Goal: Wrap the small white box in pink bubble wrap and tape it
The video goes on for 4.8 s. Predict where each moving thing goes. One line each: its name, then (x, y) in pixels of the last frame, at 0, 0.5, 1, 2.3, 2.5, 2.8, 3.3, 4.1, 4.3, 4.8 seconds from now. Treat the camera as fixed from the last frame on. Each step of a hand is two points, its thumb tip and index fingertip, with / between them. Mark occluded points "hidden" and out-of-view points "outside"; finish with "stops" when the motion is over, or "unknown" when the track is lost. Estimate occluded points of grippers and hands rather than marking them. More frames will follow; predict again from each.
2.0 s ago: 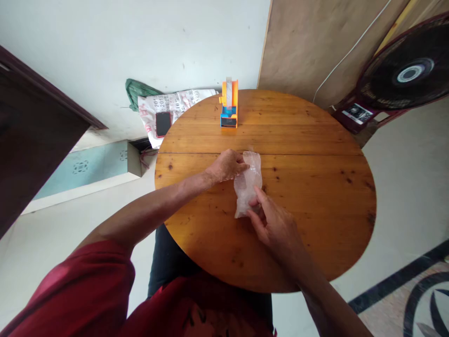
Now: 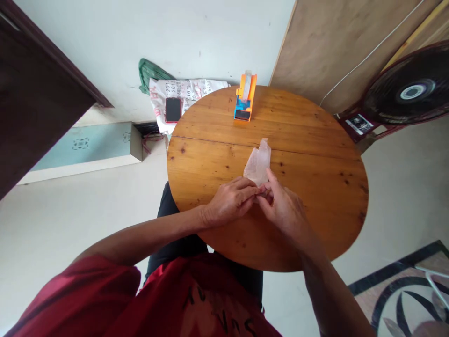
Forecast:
pink bubble wrap bundle with small white box: (258, 168) (257, 170) (258, 170) (263, 168) (264, 171) (264, 175) (262, 187) (259, 198) (258, 199) (254, 202)
left hand: (253, 196)/(261, 195) (265, 196)/(253, 200) (264, 194)/(253, 199) (262, 195)/(252, 199) (260, 194)/(252, 197) (257, 192)/(251, 194) (257, 192)/(254, 192) (250, 199)/(249, 196) (248, 199)/(249, 193) (248, 199)/(252, 193)
right hand: (262, 195)/(264, 167) (280, 176)/(277, 164) (257, 154)/(273, 161) (267, 158)/(267, 155) (270, 165)/(266, 159) (270, 172)/(266, 164) (265, 192)/(270, 196) (259, 210)/(261, 213) (259, 210)/(259, 214) (259, 212)/(256, 215)

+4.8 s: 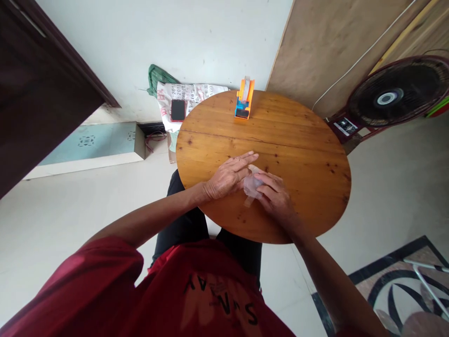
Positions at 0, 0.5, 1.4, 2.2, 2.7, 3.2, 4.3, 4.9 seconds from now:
pink bubble wrap bundle with small white box: (253, 183) (252, 184) (253, 185) (252, 169) stops
left hand: (248, 180)/(251, 177) (250, 182)/(250, 181) (249, 182)/(256, 179) (253, 162)/(251, 168) (255, 156)/(250, 165) unknown
right hand: (257, 191)/(255, 194) (260, 192)/(253, 189) (261, 189)/(255, 185) (258, 172)/(263, 154) (256, 174)/(254, 166) (257, 169)/(254, 164) stops

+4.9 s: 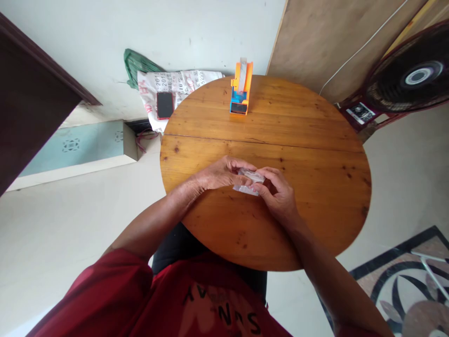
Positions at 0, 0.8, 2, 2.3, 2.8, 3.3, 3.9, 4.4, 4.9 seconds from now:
left hand: (253, 186)/(258, 174) (253, 187)/(261, 175) (253, 188)/(260, 174) (253, 189)/(261, 176) (254, 186)/(259, 174) (250, 180)/(257, 171) (253, 177)/(258, 169) (252, 167)/(252, 171) (253, 170)/(255, 164)
right hand: (254, 184)/(255, 173) (254, 185)/(259, 172) (260, 185)/(262, 173) (261, 182)/(258, 174) (259, 184)/(252, 183) (257, 194)/(249, 188) (253, 194)/(268, 161) (255, 188)/(263, 165) (259, 189)/(260, 175)

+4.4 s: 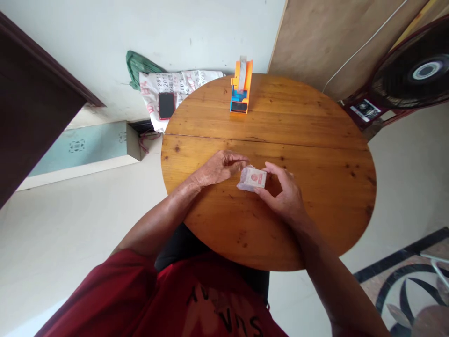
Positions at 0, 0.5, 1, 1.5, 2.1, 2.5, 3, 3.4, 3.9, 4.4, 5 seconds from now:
left hand: (253, 165)/(253, 169) (253, 169)/(255, 162) (256, 172)/(256, 169) (253, 171)/(255, 165) (254, 175)/(255, 172) (255, 176)/(254, 173) (254, 171)/(256, 164) (254, 172)/(254, 167) (253, 167)/(253, 165) (256, 173)/(253, 172) (252, 163)/(247, 164)
right hand: (256, 187)/(264, 163) (260, 188)/(260, 173) (271, 186)/(269, 171) (253, 192)/(263, 159) (252, 190)/(262, 159) (251, 190)/(261, 163) stops

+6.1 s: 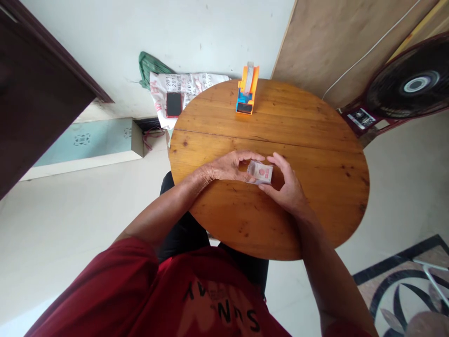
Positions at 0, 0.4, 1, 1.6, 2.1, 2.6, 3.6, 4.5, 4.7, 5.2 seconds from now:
left hand: (255, 183)/(265, 163) (256, 182)/(262, 170) (248, 147)/(245, 140) (245, 144)/(242, 141) (240, 132)/(236, 135) (232, 130)/(231, 132) (257, 177)/(264, 159) (261, 177)/(265, 164) (260, 172)/(263, 157) (258, 180)/(266, 153)
right hand: (259, 185)/(272, 153) (261, 181)/(273, 153) (261, 186)/(272, 155) (260, 185)/(268, 157) (257, 187)/(253, 172) (176, 191)/(176, 189) (275, 187)/(283, 161) (261, 182)/(268, 158) (263, 184)/(271, 158) (266, 182)/(276, 156)

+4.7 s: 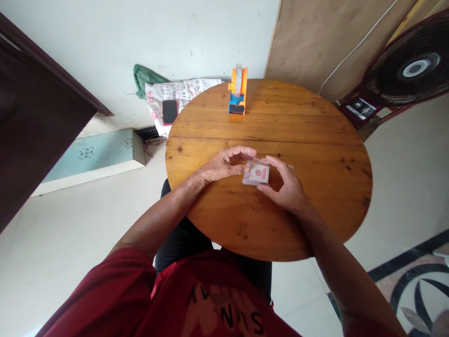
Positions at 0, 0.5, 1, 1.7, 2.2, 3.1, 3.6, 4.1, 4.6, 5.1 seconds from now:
left hand: (253, 172)/(257, 157) (253, 181)/(260, 153) (258, 186)/(266, 148) (257, 186)/(265, 149) (259, 184)/(266, 160) (259, 185)/(265, 168) (253, 180)/(261, 156) (255, 184)/(260, 167) (254, 186)/(262, 162) (254, 186)/(262, 162)
right hand: (260, 185)/(266, 158) (263, 181)/(270, 155) (265, 179)/(271, 155) (267, 163)/(264, 167) (265, 166)/(263, 171) (279, 168)/(272, 167) (269, 179)/(268, 156) (260, 181)/(258, 155) (263, 173)/(260, 173) (263, 168)/(261, 171)

